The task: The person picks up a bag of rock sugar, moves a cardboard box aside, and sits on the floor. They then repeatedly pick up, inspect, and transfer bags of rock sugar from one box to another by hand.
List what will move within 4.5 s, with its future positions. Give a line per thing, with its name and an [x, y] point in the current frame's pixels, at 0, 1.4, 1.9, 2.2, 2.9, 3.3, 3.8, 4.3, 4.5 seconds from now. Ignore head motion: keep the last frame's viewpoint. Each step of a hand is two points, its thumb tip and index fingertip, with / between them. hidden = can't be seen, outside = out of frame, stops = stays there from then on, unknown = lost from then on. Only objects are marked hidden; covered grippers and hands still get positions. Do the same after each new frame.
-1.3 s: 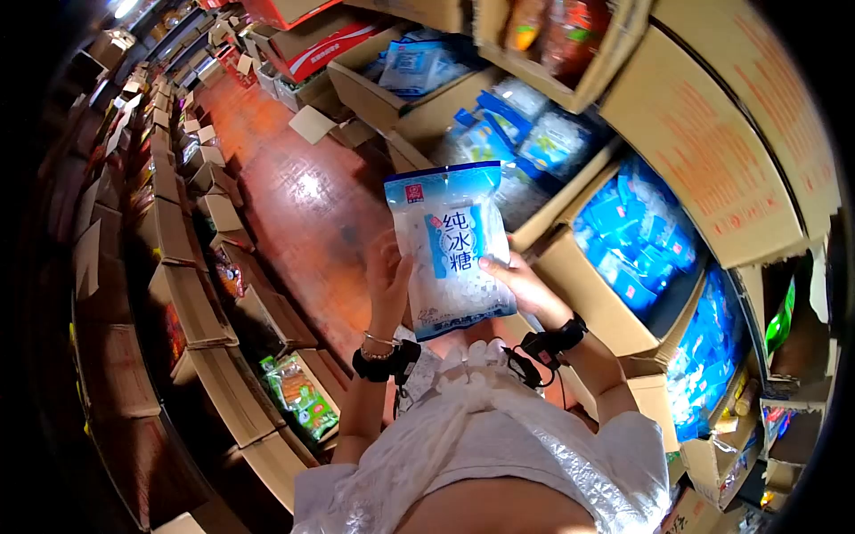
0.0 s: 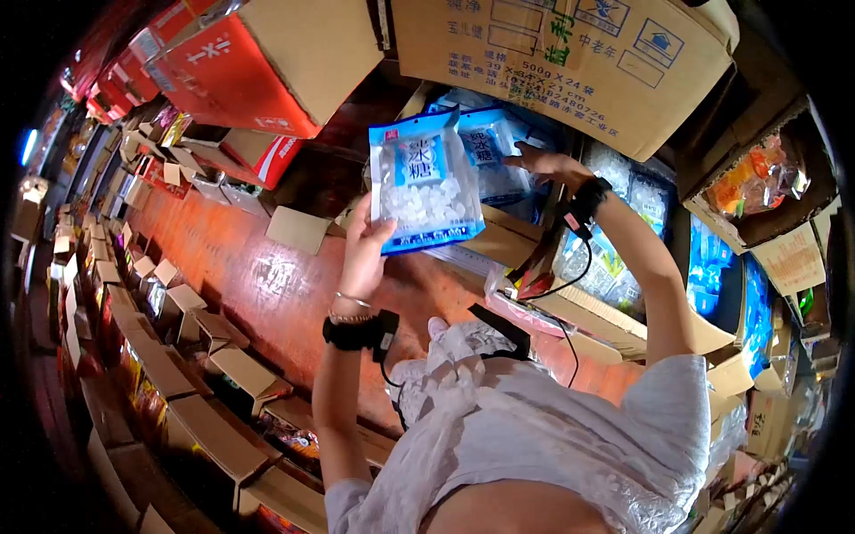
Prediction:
white and blue rock sugar bag: [425, 183] [444, 148] [435, 147] [438, 147] [438, 147] [438, 147] [438, 147] [438, 147] hidden
white and blue rock sugar bag: [490, 155] [512, 167] [498, 164] [508, 168] stops
left hand: [393, 221]/[382, 193] [408, 158]/[405, 131] [437, 174]/[431, 155] [440, 172]/[440, 163] [447, 250]/[463, 247] [508, 339]/[523, 337] [640, 434]/[649, 432] [708, 389]/[720, 378] [721, 361]/[732, 347]
right hand: [503, 159]/[517, 144] [536, 196]/[535, 194] [513, 187]/[538, 156] [506, 203]/[509, 185] [510, 295]/[514, 275] [570, 435]/[577, 420] [649, 481]/[653, 467] [705, 429]/[708, 419] [721, 410]/[724, 400]

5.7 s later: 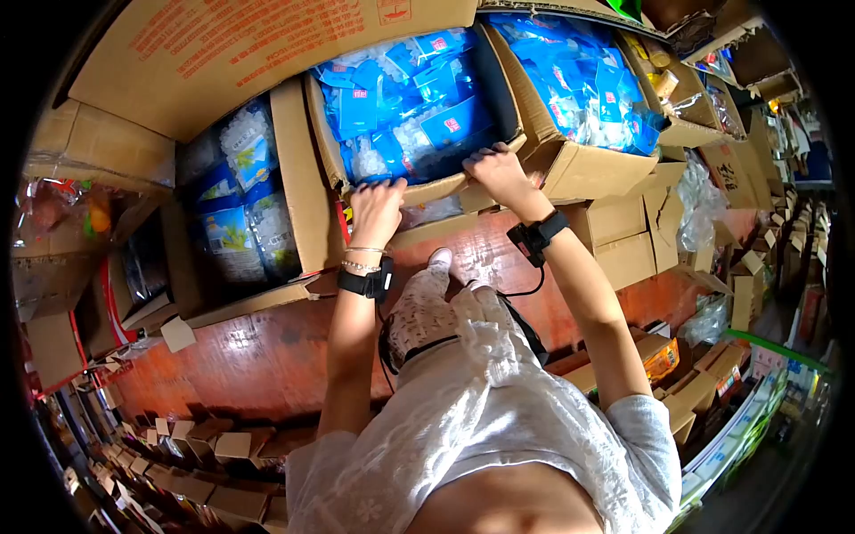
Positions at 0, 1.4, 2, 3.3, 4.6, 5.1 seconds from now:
open cardboard box of blue sugar bags: [412, 109] [412, 122] [413, 118] [422, 147] stops
left hand: [399, 199]/[399, 191] [338, 171]/[320, 163] [337, 174]/[320, 165] [352, 239]/[345, 236] [345, 229]/[335, 226] [345, 235]/[341, 224]
right hand: [478, 170]/[476, 171] [518, 112]/[520, 104] [522, 115]/[522, 111] [544, 192]/[545, 183] [524, 201]/[511, 204] [504, 214]/[506, 217]

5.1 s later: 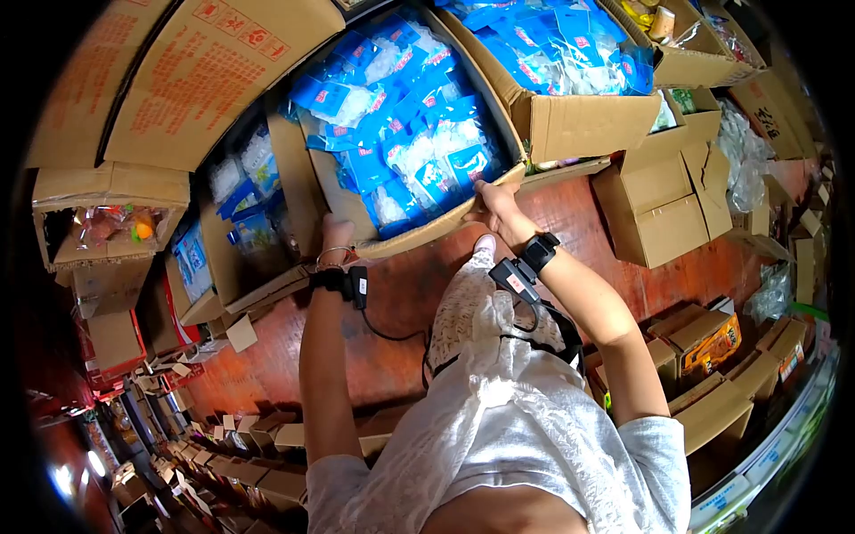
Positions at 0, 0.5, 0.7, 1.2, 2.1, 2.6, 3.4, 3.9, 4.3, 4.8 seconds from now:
open cardboard box of blue sugar bags: [403, 133] [403, 132] [404, 129] [406, 135] [409, 125] [407, 121] [400, 126] [402, 124] [419, 159] [430, 166]
left hand: [346, 224]/[344, 216] [358, 222]/[333, 213] [364, 168]/[345, 136] [328, 81]/[316, 66] [342, 47]/[337, 41] [345, 46]/[338, 42] [347, 45]/[344, 39] [346, 49]/[338, 43] [357, 79]/[353, 74] [360, 70]/[358, 68]
right hand: [476, 181]/[485, 184] [476, 186]/[480, 185] [471, 172]/[474, 175] [457, 192]/[490, 181] [456, 223]/[469, 215] [460, 224]/[475, 215] [487, 210]/[470, 210] [486, 209]/[468, 210] [499, 220]/[481, 223] [506, 239]/[488, 242]

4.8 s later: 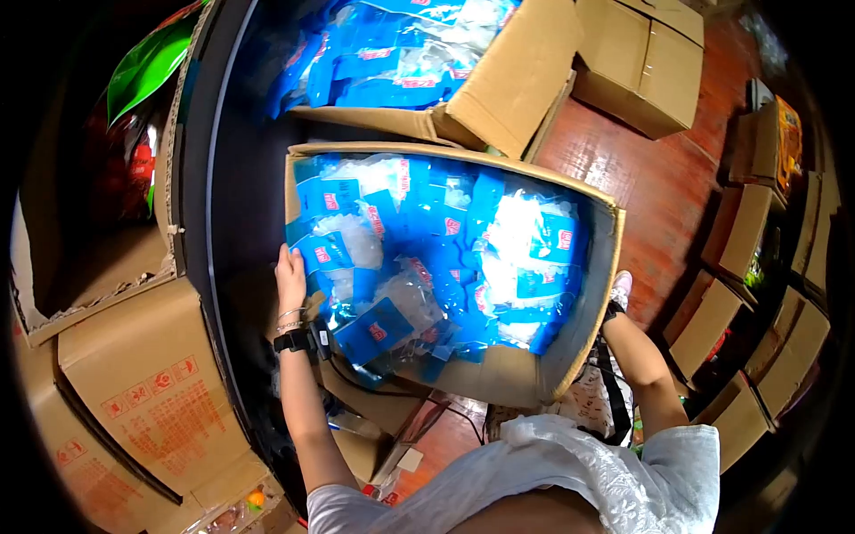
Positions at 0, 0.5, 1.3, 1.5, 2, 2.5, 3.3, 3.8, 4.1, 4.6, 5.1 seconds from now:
open cardboard box of blue sugar bags: [448, 267] [450, 267] [448, 271] [446, 274] [460, 274] [456, 273] [448, 268] [456, 274] [457, 273] [447, 276] [448, 285]
left hand: [298, 249]/[296, 246] [308, 288]/[303, 266] [325, 283]/[318, 277] [328, 290]/[324, 286] [353, 307]/[351, 303] [340, 299]/[339, 294] [349, 293]/[324, 270] [359, 335]/[354, 303] [377, 329]/[376, 303] [397, 296]/[379, 265] [387, 299]/[371, 298]
right hand: [572, 256]/[558, 268] [573, 257]/[560, 270] [585, 257]/[573, 270] [600, 266]/[590, 281] [607, 239]/[601, 259] [633, 285]/[621, 300] [591, 275]/[615, 274] [564, 325]/[612, 301] [557, 315]/[607, 304] [572, 335]/[599, 306] [491, 343]/[519, 317]

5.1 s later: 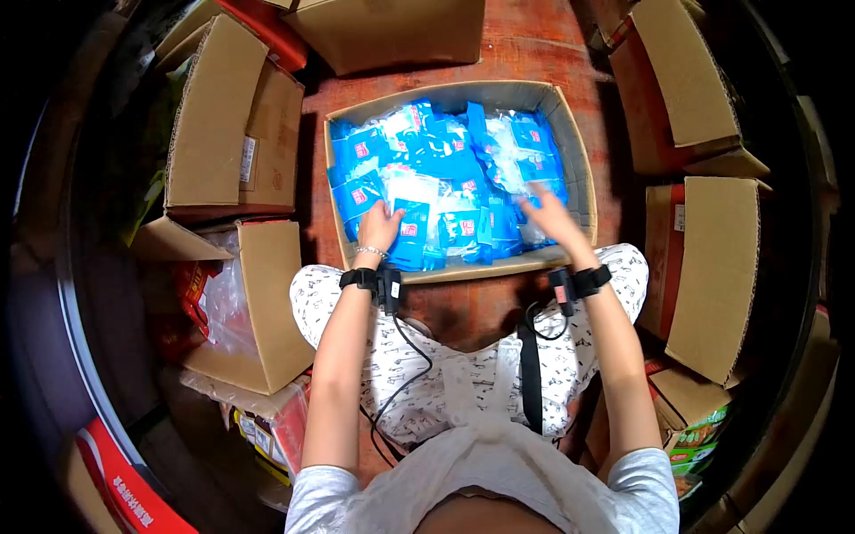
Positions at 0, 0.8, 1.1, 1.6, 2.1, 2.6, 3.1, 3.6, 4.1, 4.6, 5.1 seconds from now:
bright blue rock sugar bag: [412, 218] [377, 209] [385, 212] [355, 212] [376, 227] [363, 229] [394, 235] [356, 209] [395, 225] [414, 218] [418, 209]
bright blue rock sugar bag: [458, 228] [468, 211] [493, 193] [481, 185] [447, 212] [430, 225] [442, 193] stops
left hand: [403, 212]/[384, 218] [364, 228]/[353, 225] [366, 219]/[357, 220] [350, 236]/[342, 239] [371, 248]/[361, 252] [365, 250]/[357, 255] [380, 252]/[375, 251] [343, 239]/[341, 238] [393, 241]/[384, 243] [405, 247]/[388, 243] [400, 237]/[384, 224]
right hand: [520, 201]/[530, 181] [499, 203]/[499, 180] [536, 194]/[533, 176] [516, 202]/[514, 191] [464, 229]/[461, 209] [432, 224]/[441, 209] [487, 212]/[514, 193] [488, 208]/[499, 211] [475, 206]/[475, 200] [500, 158]/[496, 153] [460, 209]/[477, 191]

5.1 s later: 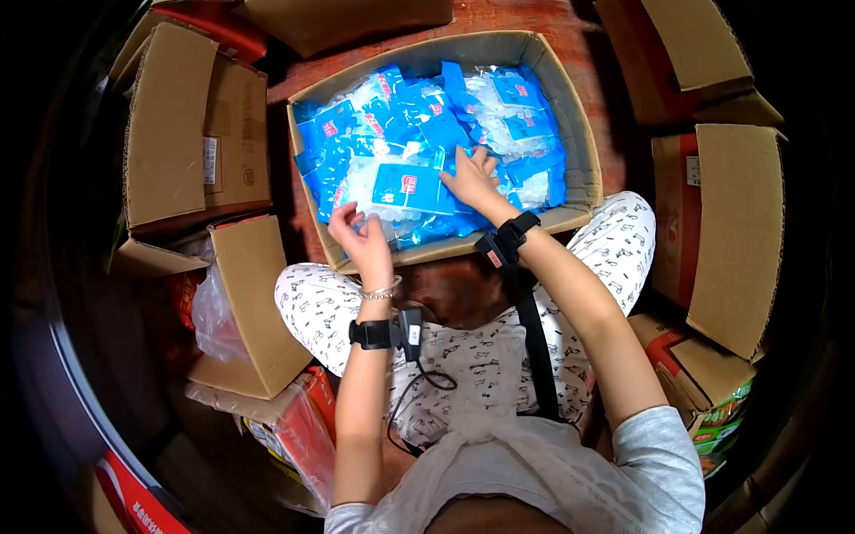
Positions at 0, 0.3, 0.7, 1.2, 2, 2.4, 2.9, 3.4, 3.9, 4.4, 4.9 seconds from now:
bright blue rock sugar bag: [387, 183] [389, 181] [368, 177] [365, 175] [361, 200] [337, 178] [344, 160] [344, 159] [344, 154] [355, 158] [365, 160]
bright blue rock sugar bag: [393, 158] [393, 158] [393, 158] [393, 158] [393, 158] [393, 158] [393, 158] [393, 158] [365, 140] [375, 158] [382, 158]
bright blue rock sugar bag: [446, 144] [455, 151] [462, 172] [462, 172] [462, 172] [462, 172] [462, 172] [462, 172] hidden hidden hidden
bright blue rock sugar bag: [494, 91] [494, 91] [494, 91] [494, 91] [505, 115] stops
left hand: [375, 217]/[356, 206] [421, 211]/[413, 168] [444, 206]/[433, 161] [444, 206]/[430, 164] [351, 214]/[336, 181] [330, 184]/[310, 171] [327, 168]/[293, 149] [345, 180]/[306, 167] [352, 181]/[324, 170] [378, 186]/[340, 176] [385, 191]/[324, 183]
right hand: [444, 178]/[461, 156] [434, 168]/[441, 142] [463, 151]/[466, 110] [508, 116]/[498, 100] [434, 205]/[427, 207] [481, 160]/[487, 137] [460, 176]/[482, 147] [441, 129]/[442, 149] [404, 127]/[416, 139] [409, 166]/[417, 159] [429, 165]/[453, 153]

